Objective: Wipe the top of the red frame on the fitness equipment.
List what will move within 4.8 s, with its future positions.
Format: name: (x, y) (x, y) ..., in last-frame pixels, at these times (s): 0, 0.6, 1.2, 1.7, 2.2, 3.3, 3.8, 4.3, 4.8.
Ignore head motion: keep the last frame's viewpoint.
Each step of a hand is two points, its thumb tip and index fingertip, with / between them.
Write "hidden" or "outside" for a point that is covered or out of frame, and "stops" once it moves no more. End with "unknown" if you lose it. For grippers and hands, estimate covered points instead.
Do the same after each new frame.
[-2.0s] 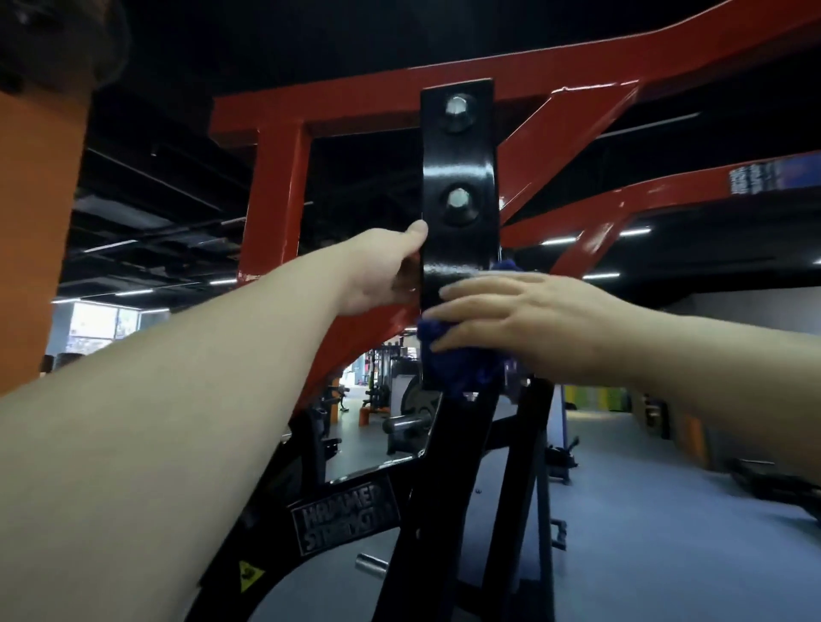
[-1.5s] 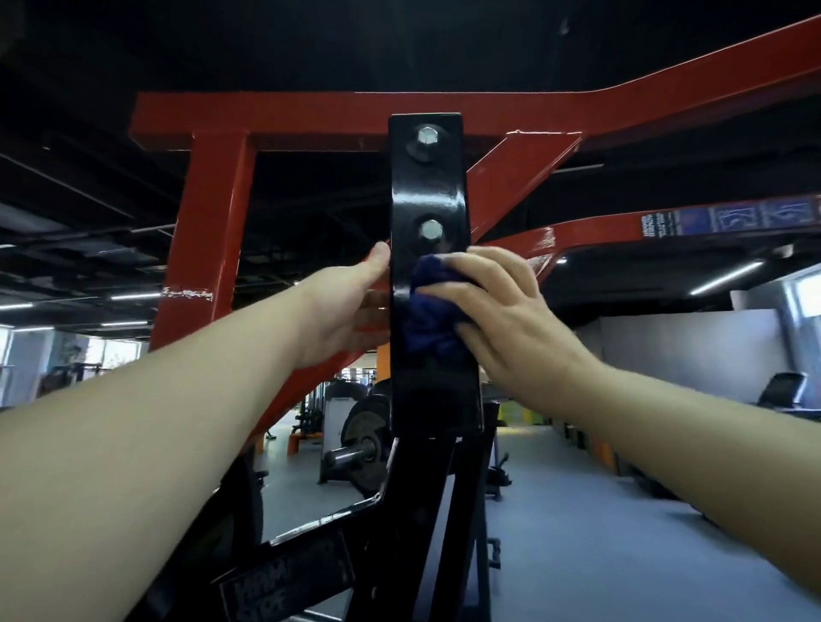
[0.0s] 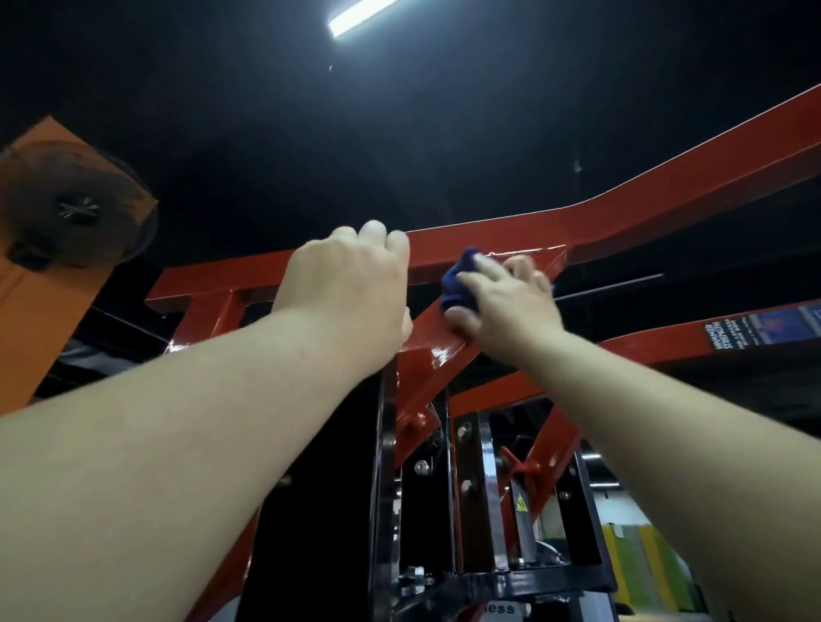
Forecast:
blue cleaning cloth: (462, 282) (443, 295) (451, 200) (245, 406) (299, 411) (137, 594) outside (71, 560) (151, 388)
left hand: (414, 283)/(395, 238) (417, 274)/(394, 222) (209, 451)/(224, 394) (210, 563)/(223, 490) (173, 600)/(196, 494) outside/(67, 570) outside/(8, 620) outside (19, 611)/(61, 553)
right hand: (451, 301)/(453, 276) (461, 303)/(436, 294) (459, 206)/(432, 177) (253, 444)/(264, 375) (282, 456)/(304, 397) outside/(127, 594) outside (85, 595)/(71, 560) (170, 400)/(148, 379)

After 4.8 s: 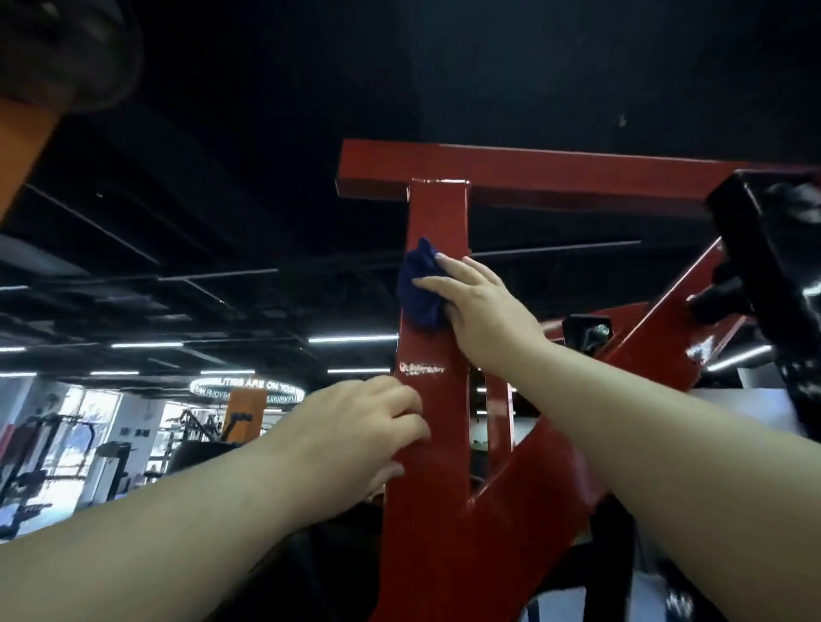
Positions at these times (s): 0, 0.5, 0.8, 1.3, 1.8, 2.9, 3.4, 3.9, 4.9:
blue cleaning cloth: (421, 285) (406, 228) (394, 231) (407, 162) (447, 142) (581, 166) (613, 158) (551, 148) (442, 175)
left hand: (399, 509)/(422, 453) (436, 362)/(456, 330) (454, 366)/(477, 301) (427, 315)/(448, 236) (431, 314)/(449, 236) (470, 305)/(452, 254) (459, 247)/(461, 208) (460, 247)/(447, 183) (460, 241)/(443, 200)
right hand: (450, 300)/(415, 273) (431, 239)/(404, 208) (413, 238)/(385, 214) (424, 175)/(404, 152) (448, 167)/(443, 142) (589, 192)/(583, 159) (606, 179)/(610, 160) (562, 164)/(550, 143) (449, 201)/(436, 173)

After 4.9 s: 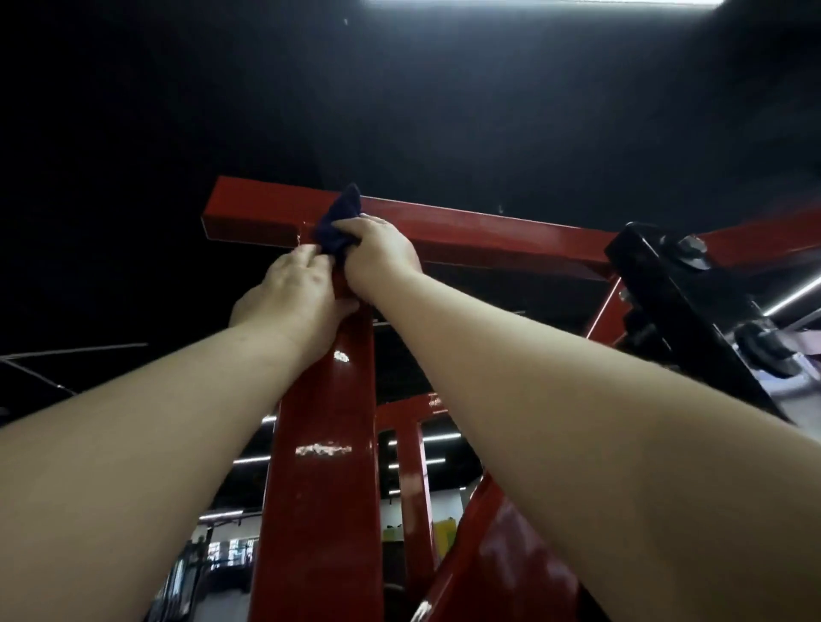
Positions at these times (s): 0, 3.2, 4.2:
blue cleaning cloth: (339, 223) hidden (273, 388)

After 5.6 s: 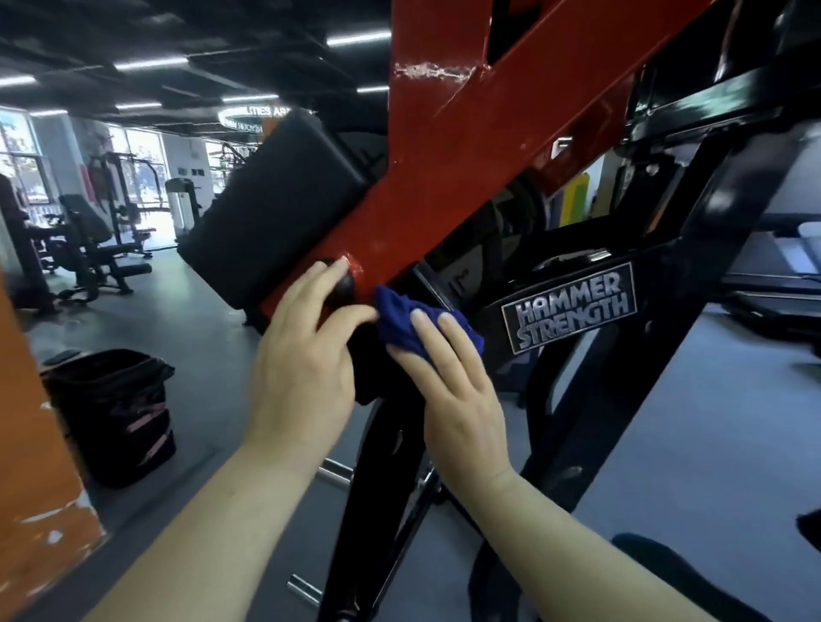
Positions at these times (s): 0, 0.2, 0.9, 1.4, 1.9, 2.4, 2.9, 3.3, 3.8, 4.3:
blue cleaning cloth: (417, 324) (420, 253) (377, 327) (356, 357) (373, 214) (268, 120) (181, 211) (539, 101) (716, 212) (720, 183)
left hand: (332, 331)/(362, 296) (305, 322)/(332, 264) (281, 307)/(311, 270) (276, 347)/(300, 320) (225, 325)/(249, 303) (208, 279)/(190, 213) (190, 275)/(185, 227) (321, 263)/(347, 215) (599, 277)/(609, 211) (594, 285)/(599, 231)
right hand: (435, 357)/(401, 337) (439, 314)/(421, 261) (367, 388)/(350, 336) (367, 410)/(344, 361) (388, 271)/(367, 222) (269, 213)/(238, 144) (194, 265)/(182, 243) (531, 189)/(513, 127) (753, 292)/(700, 223) (739, 273)/(705, 206)

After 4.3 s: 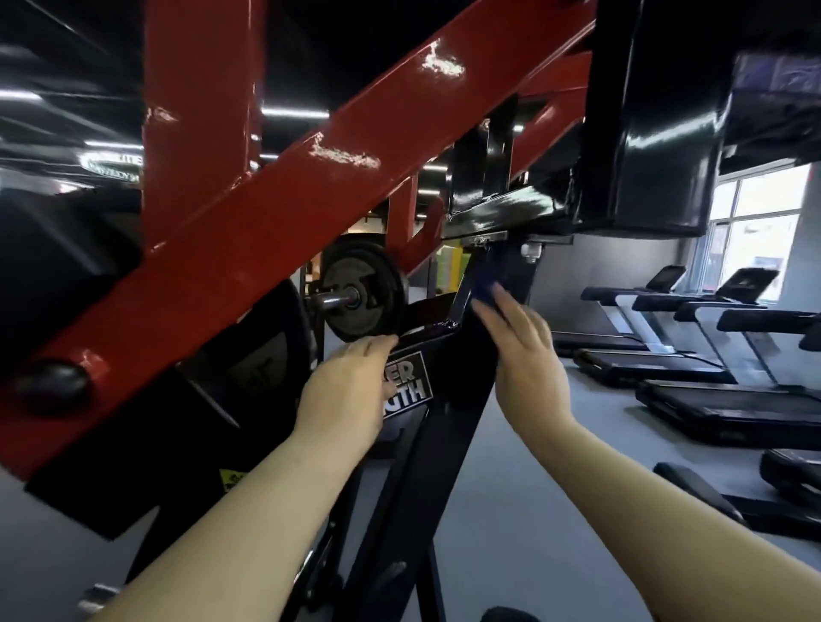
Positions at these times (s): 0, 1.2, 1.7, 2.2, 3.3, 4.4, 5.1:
blue cleaning cloth: (485, 285) hidden (476, 324) (491, 268) outside (668, 171) (551, 224)
left hand: (391, 373)/(394, 322) (255, 427)/(261, 356) (394, 342)/(420, 305) (400, 345)/(423, 328) (643, 73)/(637, 89) (715, 83)/outside (721, 149)/(770, 38)
right hand: (508, 360)/(475, 303) (358, 402)/(310, 369) (481, 395)/(480, 336) (515, 314)/(509, 250) (744, 61)/outside (644, 211)/(680, 146) (551, 238)/(557, 196)

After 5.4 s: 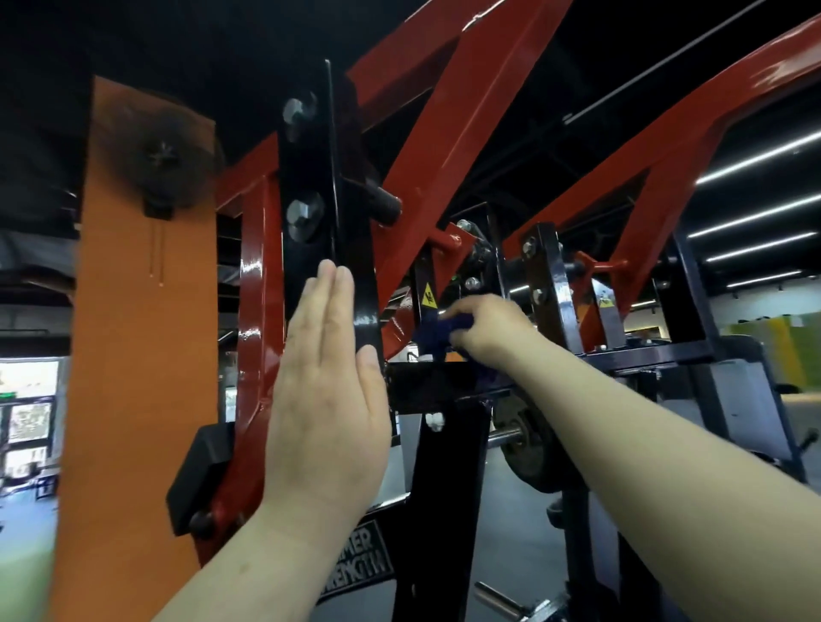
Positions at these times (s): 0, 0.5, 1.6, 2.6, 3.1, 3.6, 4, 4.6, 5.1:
blue cleaning cloth: (445, 337) (439, 320) (472, 401) (415, 584) outside outside outside outside outside
left hand: (367, 346)/(341, 266) (371, 349)/(342, 269) (347, 490)/(315, 419) (316, 614)/(325, 545) outside/(312, 556) outside outside outside outside
right hand: (456, 326)/(441, 312) (434, 307)/(440, 286) (470, 434)/(465, 389) outside/(416, 589) outside outside outside outside outside

